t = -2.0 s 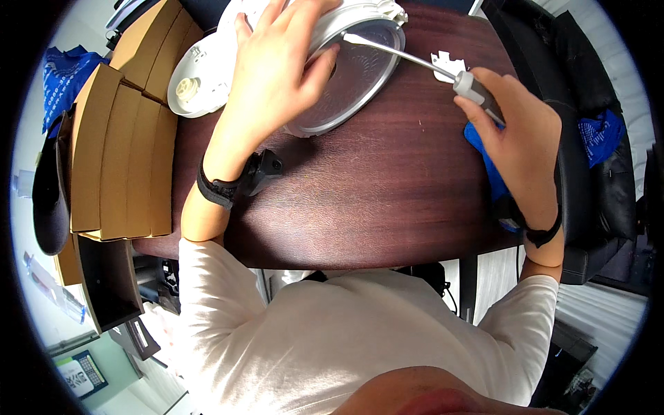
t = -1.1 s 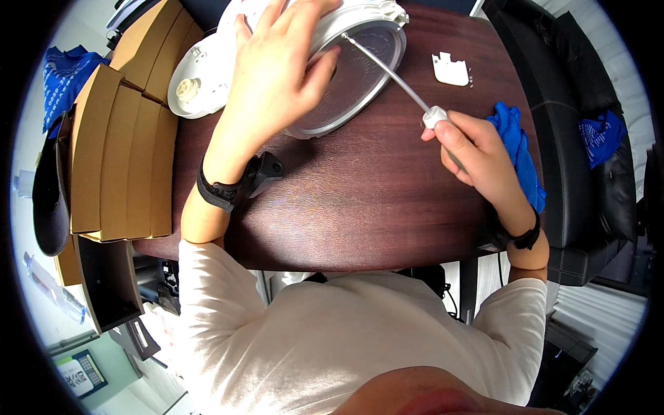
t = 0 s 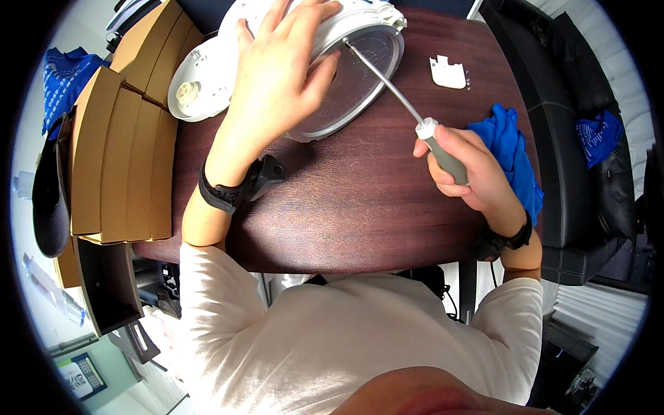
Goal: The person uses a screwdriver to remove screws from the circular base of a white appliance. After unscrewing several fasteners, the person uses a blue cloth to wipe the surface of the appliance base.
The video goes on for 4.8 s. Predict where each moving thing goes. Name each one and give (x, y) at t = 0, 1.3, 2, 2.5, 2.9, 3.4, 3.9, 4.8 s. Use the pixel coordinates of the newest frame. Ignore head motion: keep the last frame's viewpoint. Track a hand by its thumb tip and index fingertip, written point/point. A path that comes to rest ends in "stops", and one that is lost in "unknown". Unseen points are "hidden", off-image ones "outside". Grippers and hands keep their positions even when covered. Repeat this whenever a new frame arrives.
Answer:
grey-handled screwdriver: (425, 128) (429, 124) (456, 101) (436, 118) (458, 85) (465, 78) (400, 43) (350, 47)
right hand: (440, 124)/(418, 157) (436, 126)/(429, 161) (459, 111)/(455, 128) (452, 113)/(435, 159) (452, 101)/(468, 85) (462, 96)/(477, 73) (364, 53)/(374, 53) (341, 57)/(357, 35)

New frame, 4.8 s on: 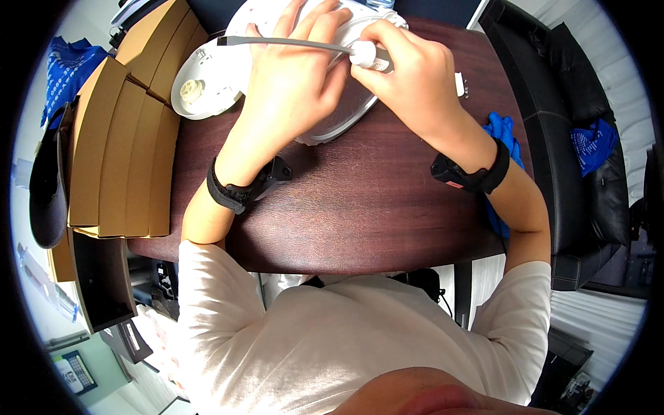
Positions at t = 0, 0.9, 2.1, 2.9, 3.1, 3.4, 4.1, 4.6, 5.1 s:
grey-handled screwdriver: (359, 53) (358, 56) (489, 87) (477, 91) (477, 92) (482, 87) (463, 122) (452, 117) (444, 129)
white appliance with round metal base: (308, 58) (308, 59) (326, 58) (331, 60) (331, 61) (333, 58) (328, 55) (317, 59) (303, 74)
left hand: (336, 56)/(353, 10) (334, 58)/(357, 10) (330, 53)/(344, 12) (318, 64)/(328, 20) (313, 67)/(319, 22) (322, 69)/(324, 25) (343, 54)/outside (333, 53)/(336, 1) (303, 80)/(299, 27)
right hand: (350, 61)/(366, 41) (351, 68)/(368, 41) (481, 97)/(490, 105) (470, 102)/(481, 108) (472, 101)/(482, 108) (476, 96)/(486, 104) (465, 138)/(455, 128) (453, 136)/(449, 116) (450, 147)/(439, 129)

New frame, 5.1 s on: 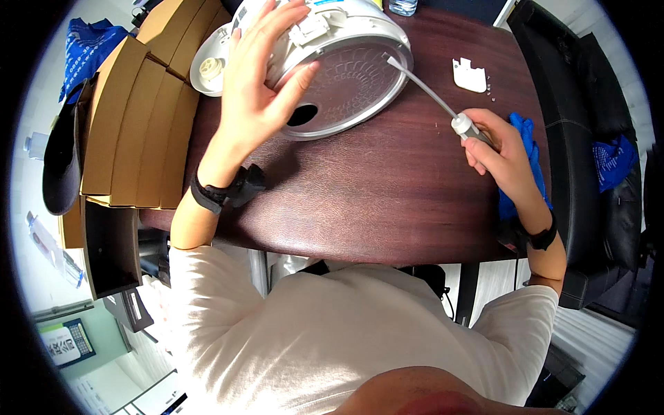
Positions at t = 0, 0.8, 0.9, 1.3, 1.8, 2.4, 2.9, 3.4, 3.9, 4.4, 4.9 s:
grey-handled screwdriver: (461, 122) (461, 112) (460, 106) (456, 104) (461, 103) (469, 103) (478, 93) (467, 95) (447, 120) (457, 115) (462, 112)
left hand: (317, 61)/(314, 9) (347, 59)/outside (346, 59)/outside (337, 62)/(360, 2) (339, 60)/(361, 2) (346, 59)/outside (347, 59)/(363, 2) (346, 59)/(361, 0) (352, 57)/outside (354, 59)/outside (358, 57)/outside
right hand: (465, 141)/(456, 122) (463, 130)/(470, 103) (462, 126)/(469, 98) (459, 124)/(465, 94) (464, 124)/(469, 93) (472, 123)/(478, 91) (484, 113)/(486, 78) (471, 118)/(472, 89) (453, 133)/(438, 139) (452, 132)/(461, 115) (463, 126)/(452, 126)

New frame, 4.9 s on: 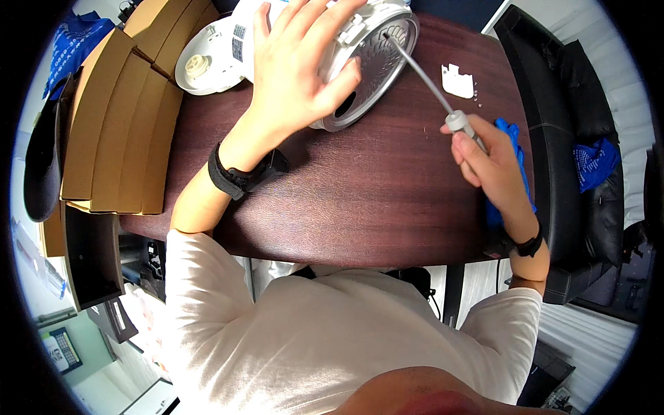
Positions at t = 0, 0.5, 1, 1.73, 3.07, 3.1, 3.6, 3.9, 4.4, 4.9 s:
grey-handled screwdriver: (455, 119) (437, 134) (438, 132) (468, 99) (442, 127) (442, 126) (445, 123) (463, 109) (471, 106) (436, 132)
right hand: (456, 134)/(444, 133) (442, 143)/(423, 154) (443, 144)/(423, 153) (468, 115)/(472, 88) (442, 141)/(428, 142) (442, 141)/(429, 141) (442, 140)/(440, 133) (460, 124)/(465, 102) (469, 122)/(459, 119) (441, 139)/(422, 158)

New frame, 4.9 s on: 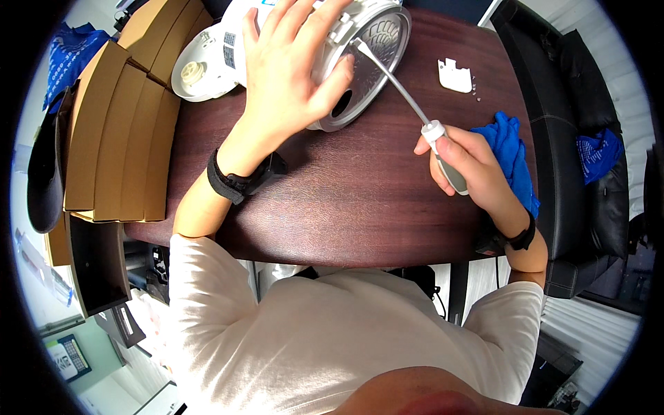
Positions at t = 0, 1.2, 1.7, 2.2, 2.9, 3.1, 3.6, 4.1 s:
grey-handled screwdriver: (432, 130) (461, 111) (472, 100) (440, 124) (442, 121) (441, 123) (442, 122) (469, 92)
right hand: (437, 137)/(419, 156) (457, 128)/(468, 110) (467, 120)/(461, 102) (442, 134)/(424, 140) (442, 133)/(427, 138) (441, 134)/(428, 140) (440, 137)/(434, 139) (470, 106)/(473, 78)

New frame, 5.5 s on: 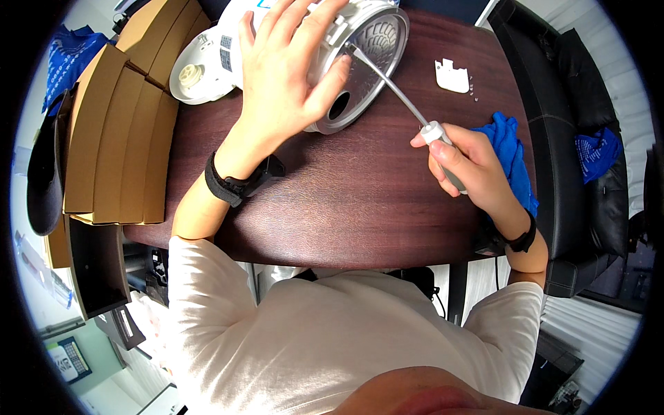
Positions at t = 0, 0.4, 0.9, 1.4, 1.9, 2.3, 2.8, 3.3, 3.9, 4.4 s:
grey-handled screwdriver: (431, 131) (439, 120) (477, 69) (458, 115) (438, 124) (446, 120) (472, 71) (441, 130) (446, 123) (469, 69)
right hand: (433, 142)/(415, 148) (436, 136)/(433, 128) (494, 78)/(484, 50) (456, 126)/(444, 138) (439, 135)/(427, 150) (434, 136)/(447, 127) (471, 83)/(474, 61) (438, 132)/(427, 161) (433, 138)/(452, 127) (428, 72)/(438, 74)

